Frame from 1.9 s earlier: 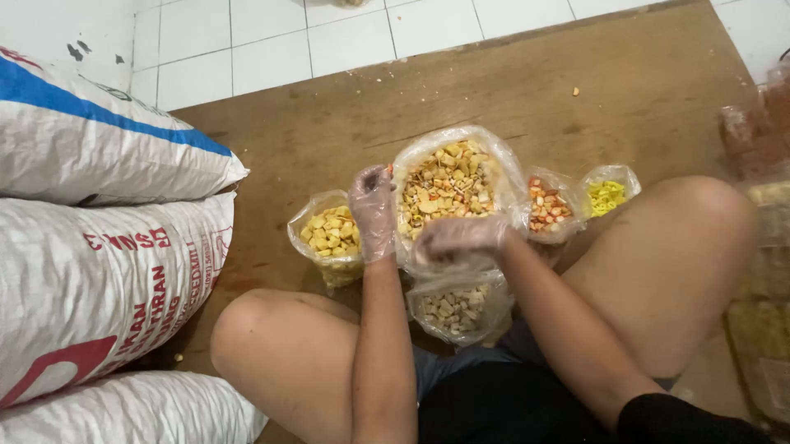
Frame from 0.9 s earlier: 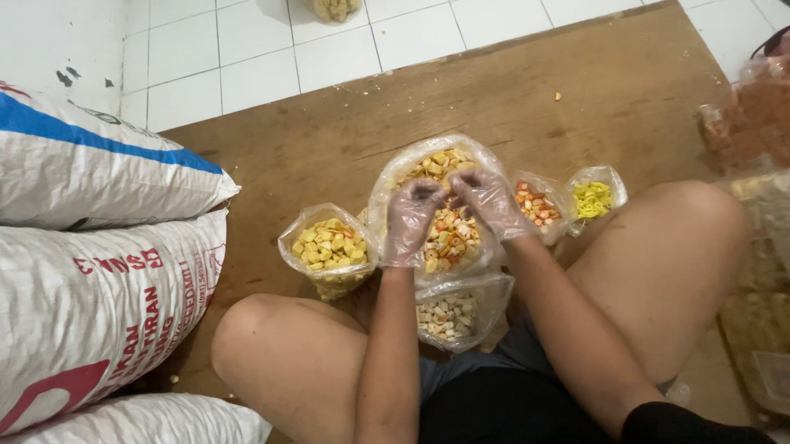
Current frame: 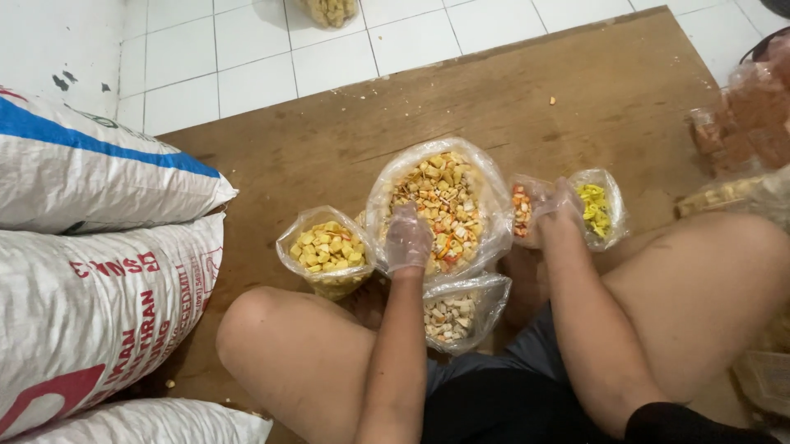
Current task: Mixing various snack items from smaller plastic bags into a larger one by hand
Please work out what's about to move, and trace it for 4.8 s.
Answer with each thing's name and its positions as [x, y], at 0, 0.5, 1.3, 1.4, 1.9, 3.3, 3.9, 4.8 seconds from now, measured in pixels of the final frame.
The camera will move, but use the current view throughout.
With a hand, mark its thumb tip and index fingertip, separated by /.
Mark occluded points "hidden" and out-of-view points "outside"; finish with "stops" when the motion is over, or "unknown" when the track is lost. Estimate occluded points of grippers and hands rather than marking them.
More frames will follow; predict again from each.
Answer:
left hand: [401, 223]/[396, 217] [420, 221]/[421, 226] [411, 207]/[405, 201] [410, 206]/[404, 201] [409, 201]/[405, 198] [443, 204]/[432, 194] [320, 223]/[322, 226] [414, 235]/[412, 215]
right hand: [557, 176]/[558, 187] [451, 208]/[452, 193] [438, 202]/[441, 192] [439, 193]/[439, 180] [444, 192]/[432, 191] [436, 200]/[441, 198] [440, 186]/[443, 182] [452, 233]/[455, 234]

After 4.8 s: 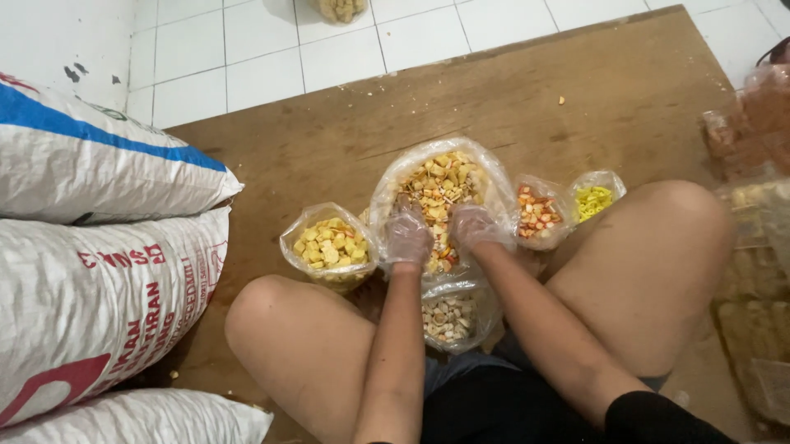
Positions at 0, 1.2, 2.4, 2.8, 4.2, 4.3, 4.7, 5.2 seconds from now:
handful of yellow snack pieces: hidden [449, 192] [447, 185] [441, 194] [373, 211] hidden hidden hidden
left hand: [418, 233]/[417, 213] [398, 187]/[404, 179] [402, 192]/[407, 184] [411, 190]/[411, 191] [416, 207]/[429, 213] [411, 200]/[427, 206] [364, 191]/[393, 186] [408, 191]/[409, 185]
right hand: [456, 232]/[460, 233] [454, 189]/[445, 174] [444, 191]/[443, 173] [441, 193]/[442, 182] [407, 213]/[381, 204] [376, 194]/[362, 185] [425, 169]/[429, 165] [408, 210]/[410, 194]

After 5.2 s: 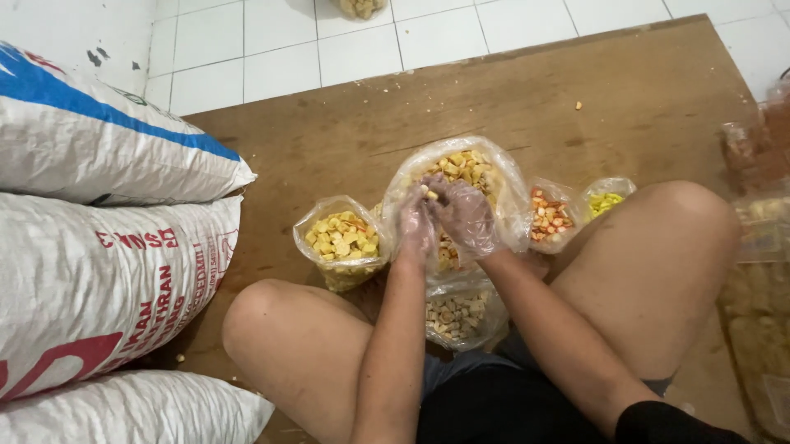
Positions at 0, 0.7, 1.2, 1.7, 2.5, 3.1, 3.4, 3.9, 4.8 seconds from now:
handful of pale and orange snack pieces: [428, 192] [439, 194] [401, 195] [386, 195] [385, 196] [413, 189] [426, 187] [447, 182] hidden
left hand: [423, 188]/[423, 182] [414, 188]/[420, 178] [381, 182]/[399, 173] [375, 175]/[395, 183] [371, 177]/[388, 180] [418, 196]/[423, 202] [427, 186]/[433, 193] [439, 172]/[447, 165] [464, 183]/[470, 171]
right hand: [422, 207]/[423, 191] [431, 206]/[435, 195] [443, 189]/[444, 185] [443, 185]/[444, 181] [460, 189]/[458, 186] [348, 191]/[346, 179] [405, 157]/[404, 152] [559, 161]/[562, 161] [467, 195]/[468, 183]

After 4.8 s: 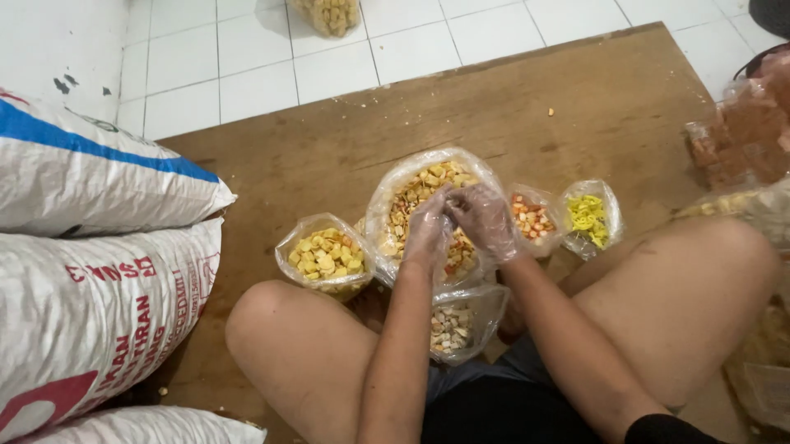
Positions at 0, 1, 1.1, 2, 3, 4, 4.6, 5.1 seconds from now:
handful of mixed snack pieces: hidden hidden hidden hidden [407, 213] hidden hidden [415, 238]
handful of yellow and orange snack pieces: hidden hidden hidden hidden [436, 201] [379, 216] [379, 211] [415, 207]
left hand: [443, 199]/[448, 187] [428, 247]/[422, 244] [427, 248]/[421, 244] [425, 250]/[411, 234] [389, 213]/[399, 202] [358, 255]/[377, 237] [347, 258]/[364, 218] [402, 213]/[407, 214]
right hand: [447, 209]/[447, 198] [431, 262]/[437, 238] [429, 262]/[435, 241] [432, 227]/[437, 209] [445, 216]/[436, 185] [382, 219]/[381, 199] [386, 199]/[370, 194] [414, 210]/[408, 191]

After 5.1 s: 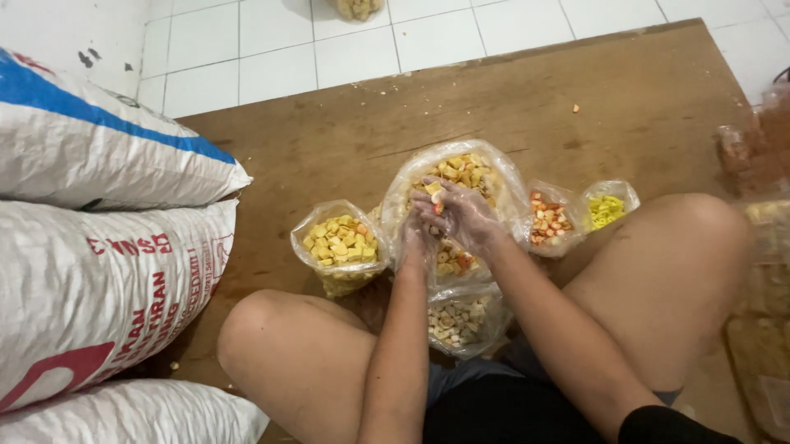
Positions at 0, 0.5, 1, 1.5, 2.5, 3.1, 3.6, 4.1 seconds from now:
handful of mixed snack pieces: [432, 227] [440, 221] [439, 219] [442, 219] [447, 220] [445, 218] [451, 203] [439, 203]
handful of yellow and orange snack pieces: [436, 195] [466, 190] [540, 160] hidden hidden hidden hidden hidden
left hand: [420, 201]/[425, 202] [421, 213]/[429, 217] [424, 199]/[436, 202] [425, 210]/[432, 213] [436, 206]/[443, 209] [432, 200]/[443, 201] [438, 196]/[443, 188] [432, 192]/[438, 184]
right hand: [435, 198]/[429, 179] [473, 185]/[469, 183] [532, 167]/[536, 162] [397, 225]/[397, 215] [466, 248]/[448, 236] [538, 198]/[555, 207] [470, 195]/[475, 189] [443, 205]/[449, 195]

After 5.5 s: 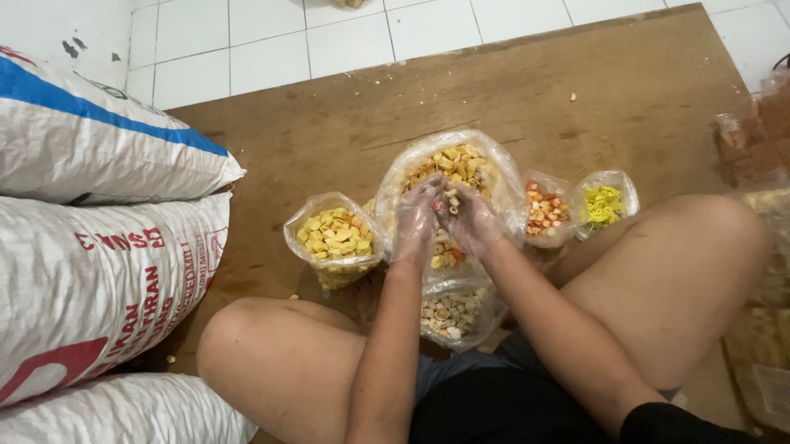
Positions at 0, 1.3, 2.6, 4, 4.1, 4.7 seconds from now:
left hand: [430, 190]/[436, 179] [450, 181]/[468, 193] [439, 232]/[441, 228] [421, 208]/[415, 193] [422, 206]/[416, 194] [451, 244]/[455, 231]
right hand: [452, 186]/[446, 187] [443, 206]/[446, 214] [460, 204]/[461, 188] [438, 221]/[442, 216] [440, 220]/[440, 216] [445, 223]/[436, 216]

